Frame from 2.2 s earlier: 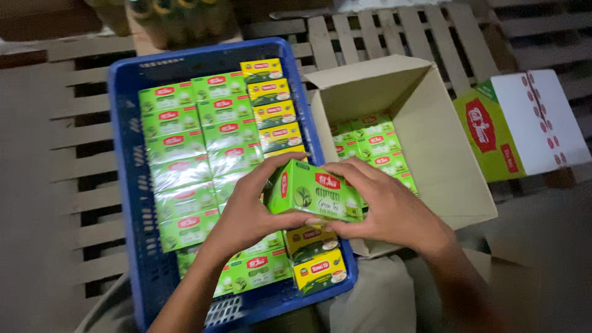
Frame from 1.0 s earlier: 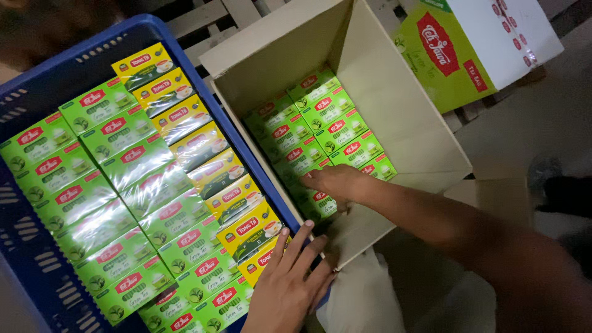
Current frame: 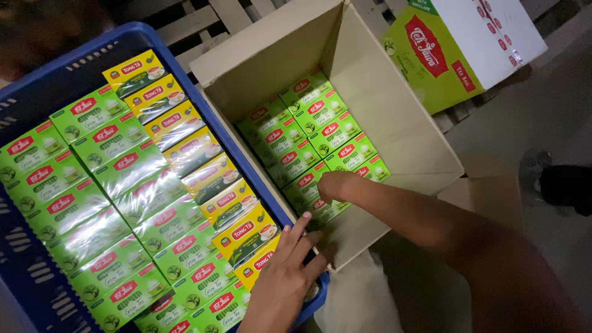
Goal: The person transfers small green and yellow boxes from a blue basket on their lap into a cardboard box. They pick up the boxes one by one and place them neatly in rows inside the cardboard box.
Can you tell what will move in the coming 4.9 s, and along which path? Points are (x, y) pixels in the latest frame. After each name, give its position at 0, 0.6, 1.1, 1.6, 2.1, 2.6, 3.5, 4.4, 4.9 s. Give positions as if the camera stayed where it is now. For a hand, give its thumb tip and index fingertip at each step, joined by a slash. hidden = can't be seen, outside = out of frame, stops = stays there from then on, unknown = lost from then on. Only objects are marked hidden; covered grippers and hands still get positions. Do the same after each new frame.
green Teh Jawa tea box: (205, 283) (205, 283) (205, 283) (205, 283) (205, 283) (205, 283) (205, 283) (216, 285) (219, 285)
left hand: (320, 260)/(325, 259) (320, 261)/(328, 257) (319, 263)/(332, 254) (319, 265)/(333, 257) outside outside (214, 312)/(191, 292) (201, 298)/(179, 300) (203, 302)/(180, 285)
right hand: (330, 202)/(331, 199) (334, 190)/(326, 187) (336, 194)/(327, 201) (331, 173)/(321, 172) (290, 176)/(290, 173) (288, 201)/(294, 181) (284, 215)/(293, 187) stops

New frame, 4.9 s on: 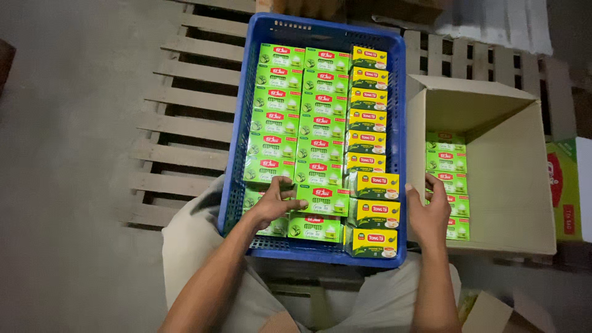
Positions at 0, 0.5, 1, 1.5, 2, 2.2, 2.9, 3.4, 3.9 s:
green Teh Jawa tea box: (322, 201) (309, 193) (345, 198) (419, 208) (475, 165) (461, 147) (458, 136) stops
left hand: (309, 201)/(293, 184) (291, 196)/(292, 174) (318, 205)/(314, 173) (368, 203)/(363, 166) (467, 230)/(474, 223) (436, 240)/(433, 231) (371, 255)/(379, 257) (370, 262)/(373, 255) (385, 253)/(390, 241)
right hand: (409, 187)/(425, 176) (414, 190)/(429, 173) (354, 243)/(371, 183) (427, 240)/(429, 182) (495, 190)/(484, 153) (474, 161)/(464, 140) (469, 160)/(459, 139) (458, 154)/(453, 144) (463, 160)/(451, 140)

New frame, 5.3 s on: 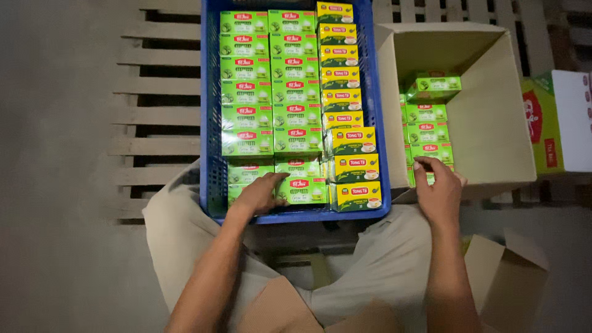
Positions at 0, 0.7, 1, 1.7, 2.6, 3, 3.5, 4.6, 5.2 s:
green Teh Jawa tea box: (302, 191) (298, 182) (282, 173) (379, 154) (448, 115) (442, 107) (433, 109) (438, 103) (443, 103)
left hand: (285, 205)/(287, 176) (277, 203)/(281, 169) (265, 194)/(265, 159) (350, 174)/(356, 127) (435, 136)/(444, 93) (438, 172)/(444, 157) (423, 166)/(438, 157) (429, 163)/(441, 156) (366, 204)/(379, 191)
right hand: (417, 164)/(416, 160) (418, 165)/(416, 162) (418, 166)/(416, 162) (393, 174)/(405, 118) (453, 138)/(463, 99) (450, 122)/(453, 90) (449, 117)/(439, 91) (445, 122)/(427, 83) (418, 154)/(413, 137)

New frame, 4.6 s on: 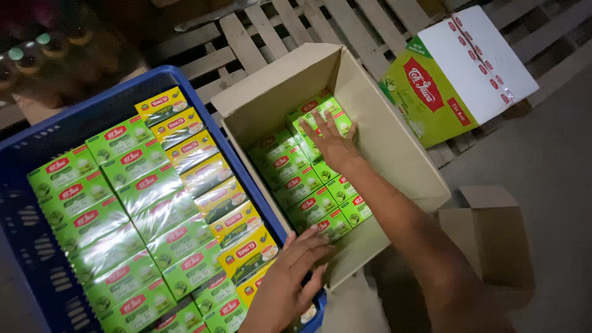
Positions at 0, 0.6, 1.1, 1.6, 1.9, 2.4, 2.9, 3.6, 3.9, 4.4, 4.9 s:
green Teh Jawa tea box: (137, 310) (137, 310) (137, 310) (137, 310) (144, 310) (142, 319) outside outside outside (292, 299) (349, 164)
left hand: (325, 268)/(334, 251) outside outside (123, 314)/(120, 302) (119, 311)/(114, 303) (124, 332)/(114, 311) outside outside outside outside/(211, 295) (327, 314)/(330, 290)
right hand: (341, 151)/(301, 123) (317, 244)/(302, 224) (322, 242)/(305, 227) (324, 233)/(311, 219) (324, 233)/(311, 217) (323, 236)/(310, 221) (322, 235)/(308, 221) (298, 281)/(284, 260) outside (301, 301)/(287, 241) (361, 179)/(337, 149)

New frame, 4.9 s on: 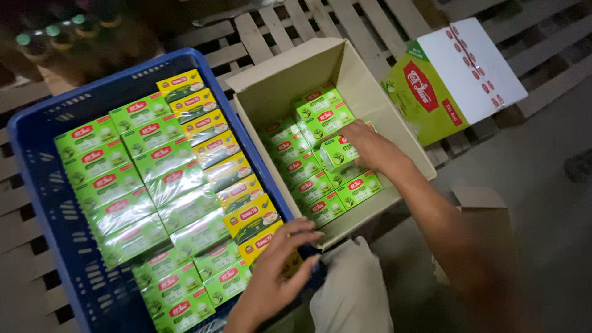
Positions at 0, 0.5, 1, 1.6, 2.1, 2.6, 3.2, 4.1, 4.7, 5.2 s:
green Teh Jawa tea box: (200, 234) (200, 234) (200, 234) (200, 234) (200, 234) (200, 234) (200, 234) (208, 241) (199, 250) (162, 265)
left hand: (316, 258)/(320, 238) (341, 254)/(345, 233) (341, 257)/(346, 237) (329, 255)/(341, 235) (319, 250)/(334, 237) (278, 324)/(284, 293) (199, 264)/(170, 253) (210, 263)/(176, 245) (198, 280)/(173, 253) (162, 297)/(124, 269)
right hand: (357, 164)/(335, 135) (356, 147)/(324, 123) (352, 160)/(326, 127) (356, 152)/(314, 133) (336, 156)/(328, 129) (281, 204)/(278, 177) (271, 221)/(281, 183) (267, 228)/(278, 187) (267, 228)/(278, 187) (274, 222)/(281, 186)

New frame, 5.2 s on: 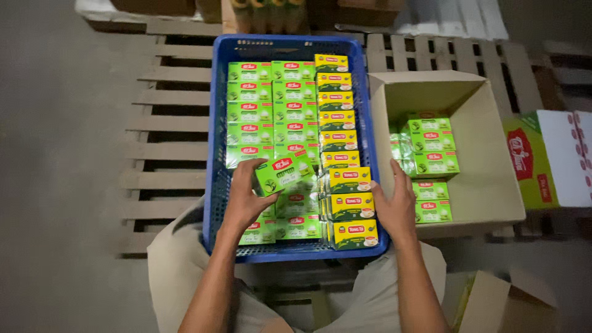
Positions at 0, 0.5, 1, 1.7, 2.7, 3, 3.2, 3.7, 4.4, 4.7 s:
green Teh Jawa tea box: (284, 172) (357, 182) (395, 200) (440, 188) (425, 189) (425, 190) (426, 189) (439, 183) stops
left hand: (276, 193)/(265, 159) (344, 206)/(332, 160) (384, 219)/(376, 173) (423, 231)/(432, 211) (420, 238)/(429, 223) (418, 239)/(428, 224) (422, 237)/(428, 222) (407, 260)/(426, 238) (245, 188)/(249, 168) (233, 155)/(235, 151)
right hand: (374, 184)/(392, 160) (414, 180)/(415, 156) (393, 220)/(395, 175) (444, 205)/(440, 173) (435, 206)/(426, 181) (435, 207)/(431, 186) (435, 205)/(431, 184) (437, 181)/(435, 173) (403, 191)/(400, 184) (409, 188)/(403, 184)

